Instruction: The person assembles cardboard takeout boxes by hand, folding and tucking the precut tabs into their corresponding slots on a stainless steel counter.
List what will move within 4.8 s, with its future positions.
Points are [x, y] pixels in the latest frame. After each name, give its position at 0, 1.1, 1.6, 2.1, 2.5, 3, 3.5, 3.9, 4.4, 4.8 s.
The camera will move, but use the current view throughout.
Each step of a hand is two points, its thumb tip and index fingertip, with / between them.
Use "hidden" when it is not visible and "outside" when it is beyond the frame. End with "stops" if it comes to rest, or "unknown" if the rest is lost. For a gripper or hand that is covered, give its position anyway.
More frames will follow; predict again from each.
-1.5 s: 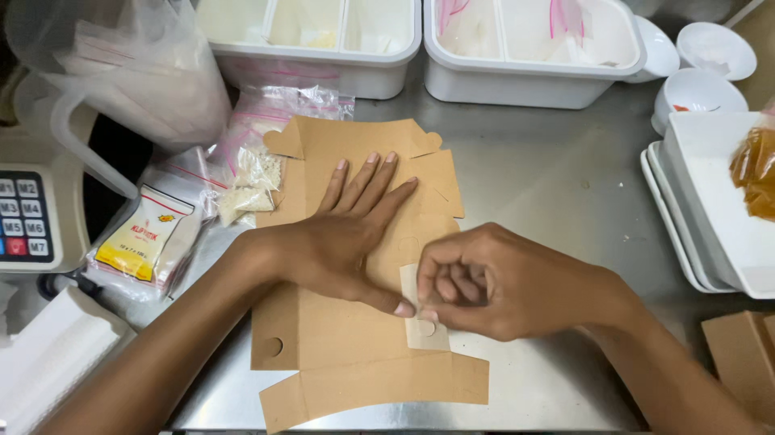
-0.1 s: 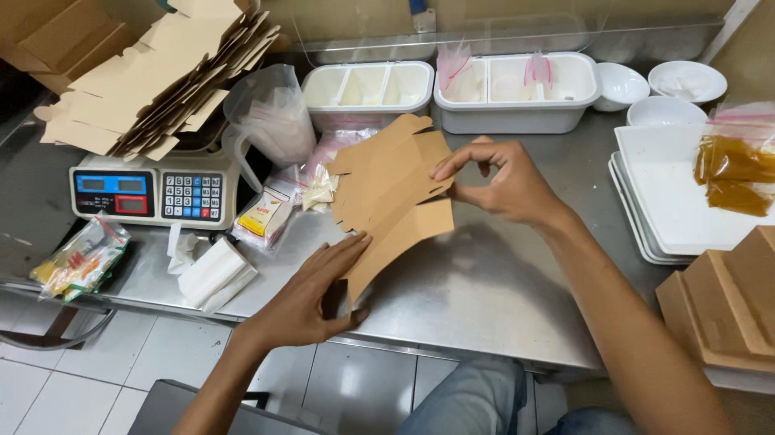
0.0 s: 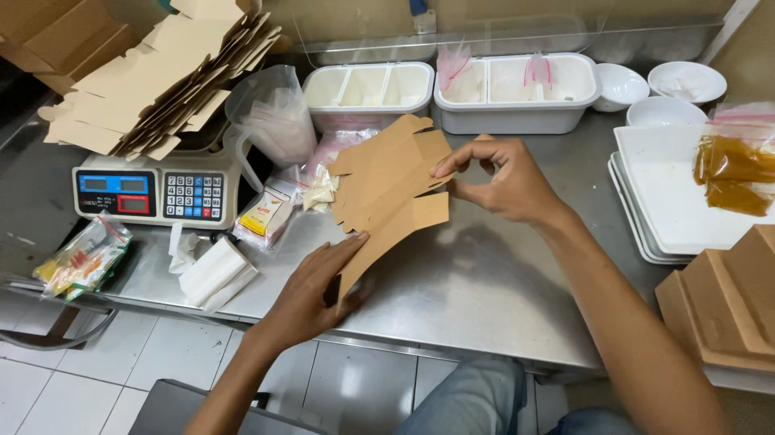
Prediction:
flat brown die-cut cardboard box blank: [387, 196] [390, 248] [388, 233] [397, 267] [415, 270] [398, 240] [404, 242] [386, 240] stops
left hand: [359, 297]/[367, 237] [411, 191]/[407, 173] [411, 238]/[387, 202] [400, 273]/[401, 274] [423, 262]/[428, 205] [427, 218]/[461, 189] [447, 214]/[447, 169] [407, 249]/[438, 172] [421, 229]/[440, 173] [420, 238]/[439, 174]
right hand: [437, 188]/[441, 174] [437, 199]/[456, 235] [487, 130]/[487, 166] [460, 171]/[458, 190] [449, 193]/[450, 223] [432, 209]/[435, 243] [448, 180]/[453, 200] [443, 224]/[426, 230] [429, 235]/[426, 228] [431, 230]/[436, 233]

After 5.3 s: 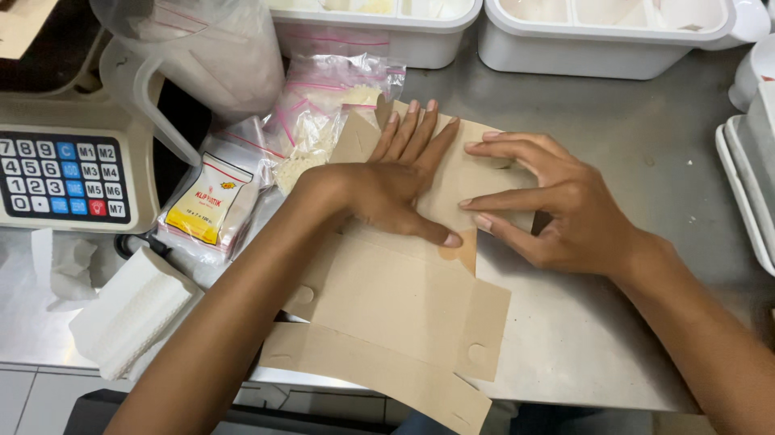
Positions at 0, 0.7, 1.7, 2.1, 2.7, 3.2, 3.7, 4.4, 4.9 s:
right hand: [476, 217]/[463, 207] [468, 236]/[455, 154] [462, 279]/[456, 157] [470, 236]/[454, 157] [470, 241]/[453, 158] [470, 257]/[452, 160] [469, 276]/[452, 162] [472, 230]/[452, 161] [470, 253]/[452, 161]

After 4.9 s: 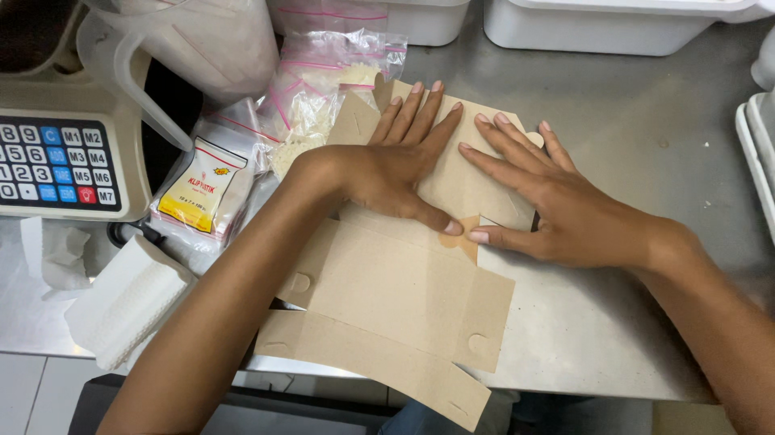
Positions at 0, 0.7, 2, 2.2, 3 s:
flat brown die-cut cardboard box blank: [407, 236] [407, 236] [452, 232] [462, 232] [466, 233]
left hand: [459, 237]/[461, 105] [459, 239]/[462, 105] [368, 204]/[376, 214] [393, 207]/[411, 221] [408, 193]/[398, 189]
right hand: [476, 240]/[459, 144] [478, 257]/[459, 147] [520, 161]/[494, 153] [498, 173]/[481, 153] [474, 222]/[428, 218]

